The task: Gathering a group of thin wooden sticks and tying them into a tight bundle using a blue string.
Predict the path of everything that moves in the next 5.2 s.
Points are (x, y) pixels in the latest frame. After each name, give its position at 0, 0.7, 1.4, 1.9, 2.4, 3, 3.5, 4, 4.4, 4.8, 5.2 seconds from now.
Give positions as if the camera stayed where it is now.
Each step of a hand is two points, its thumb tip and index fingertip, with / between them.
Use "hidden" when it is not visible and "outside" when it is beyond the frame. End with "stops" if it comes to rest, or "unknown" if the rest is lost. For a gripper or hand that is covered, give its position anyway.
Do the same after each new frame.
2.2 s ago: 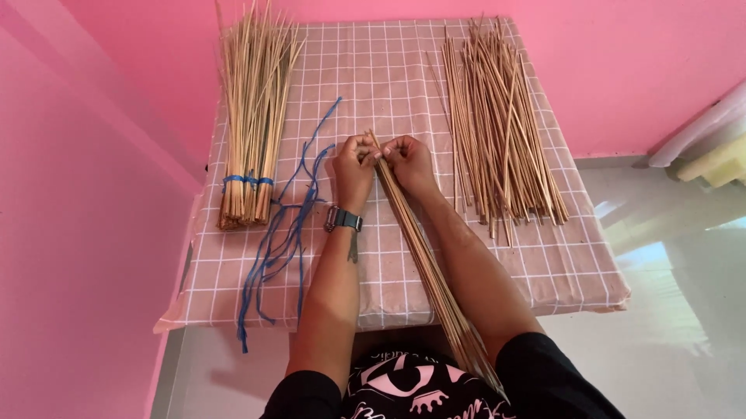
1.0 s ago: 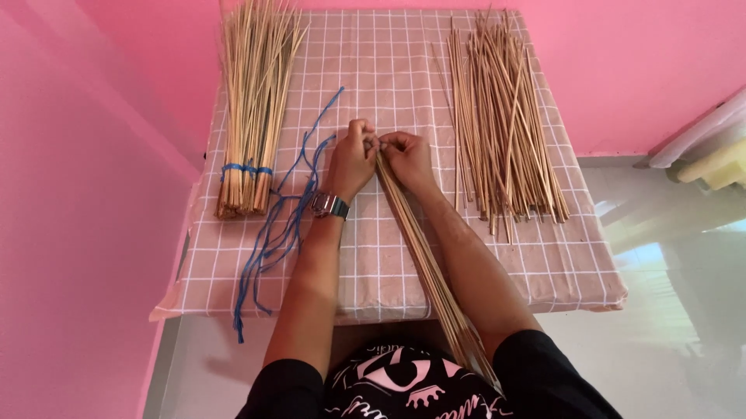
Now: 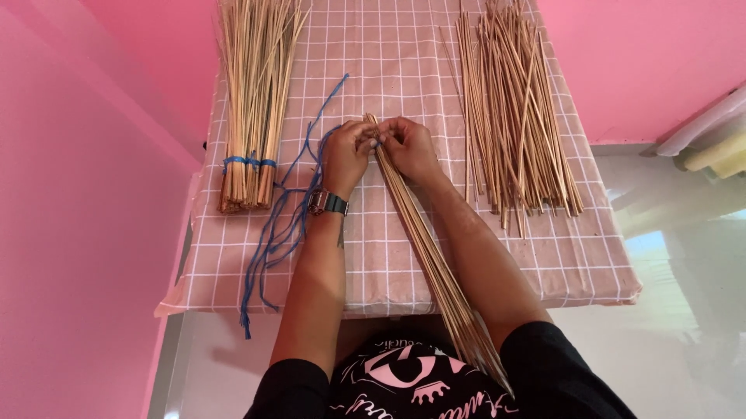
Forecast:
right hand: (377, 136)/(373, 128) (392, 136)/(395, 111) (394, 132)/(405, 114) (394, 135)/(396, 123) (391, 132)/(397, 115) (387, 131)/(384, 128) (394, 132)/(386, 135) (392, 131)/(386, 133) (390, 133)/(385, 130) (391, 134)/(389, 131) (387, 139)/(387, 134)

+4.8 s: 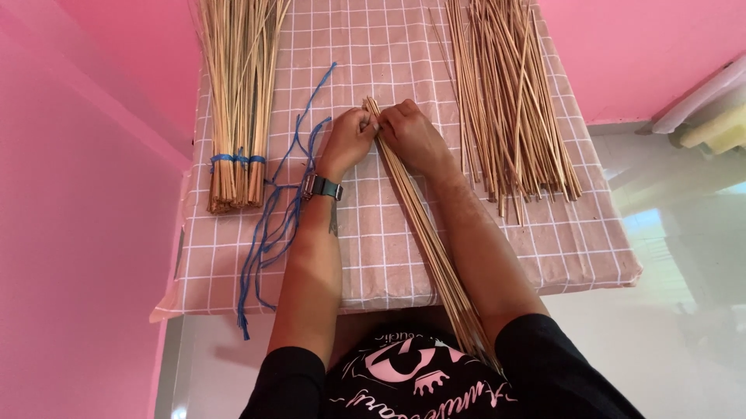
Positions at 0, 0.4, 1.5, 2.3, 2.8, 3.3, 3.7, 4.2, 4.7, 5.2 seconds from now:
left hand: (376, 128)/(376, 132) (372, 124)/(377, 121) (361, 125)/(362, 130) (365, 126)/(366, 131) (370, 132)/(369, 131) (371, 127)/(371, 126) (382, 135)/(380, 128) (374, 130)/(379, 123) (377, 132)/(377, 127) (357, 114)/(362, 119)
right hand: (383, 125)/(381, 121) (379, 130)/(378, 125) (374, 130)/(378, 131) (375, 131)/(374, 133) (373, 134)/(371, 130) (377, 124)/(372, 124) (379, 134)/(376, 126) (379, 132)/(377, 138) (379, 127)/(375, 130) (370, 121)/(366, 126)

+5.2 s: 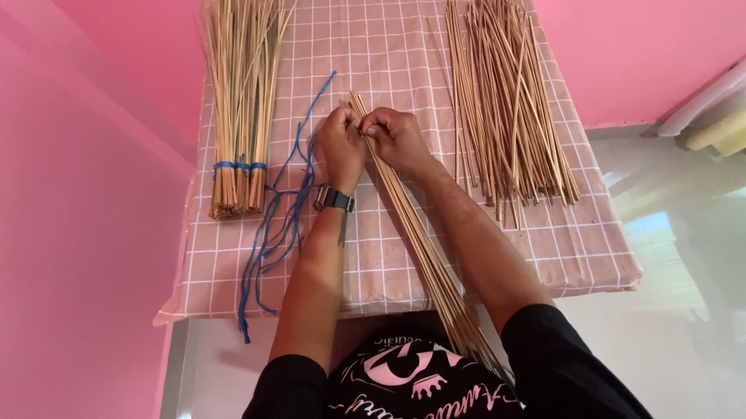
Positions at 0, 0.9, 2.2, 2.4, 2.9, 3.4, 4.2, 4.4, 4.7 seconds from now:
left hand: (352, 121)/(357, 126) (380, 128)/(376, 123) (373, 132)/(355, 114) (370, 134)/(357, 115) (367, 134)/(362, 122) (364, 136)/(358, 122) (360, 131)/(365, 111) (364, 132)/(369, 132) (367, 137)/(373, 133)
right hand: (365, 127)/(361, 132) (383, 122)/(378, 119) (371, 133)/(370, 131) (375, 128)/(372, 126) (373, 128)/(367, 128) (374, 136)/(372, 136) (372, 136)/(368, 123) (374, 137)/(375, 127) (376, 135)/(377, 133)

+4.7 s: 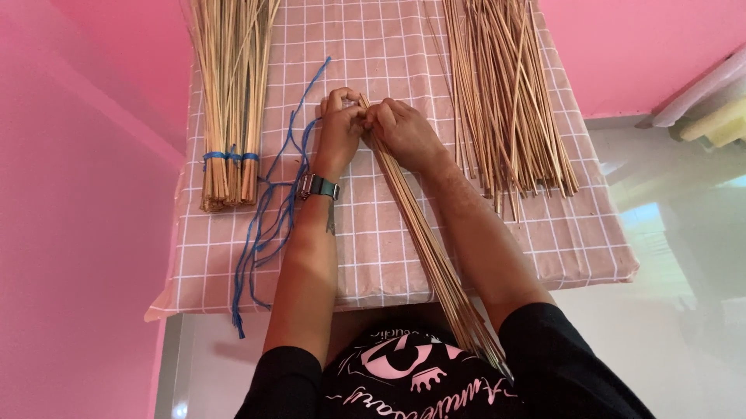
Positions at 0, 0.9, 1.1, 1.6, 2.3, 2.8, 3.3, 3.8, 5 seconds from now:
right hand: (373, 124)/(374, 122) (376, 123)/(381, 102) (374, 125)/(383, 99) (374, 124)/(380, 109) (375, 124)/(382, 101) (379, 121)/(381, 99) (370, 122)/(369, 118) stops

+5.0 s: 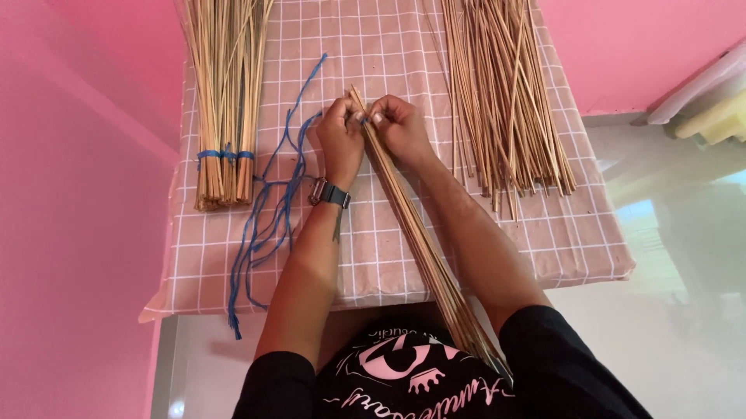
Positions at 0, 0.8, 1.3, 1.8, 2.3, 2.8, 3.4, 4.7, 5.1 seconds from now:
left hand: (357, 111)/(359, 115) (374, 121)/(353, 100) (373, 119)/(357, 102) (367, 124)/(361, 103) (367, 119)/(361, 107) (372, 121)/(357, 99) (372, 123)/(360, 100) (363, 119)/(369, 123) (368, 117)/(371, 120)

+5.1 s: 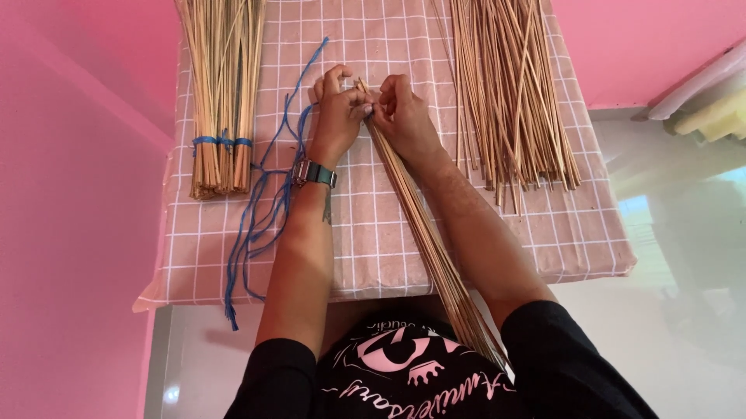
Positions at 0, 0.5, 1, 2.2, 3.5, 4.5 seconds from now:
left hand: (370, 104)/(373, 107) (377, 109)/(369, 111) (373, 114)/(379, 91) (382, 101)/(372, 104) (375, 105)/(359, 83) (375, 107)/(358, 82)
right hand: (374, 109)/(384, 92) (369, 108)/(367, 104) (377, 111)/(371, 106) (381, 94)/(379, 94) (374, 111)/(373, 104) (379, 102)/(374, 107)

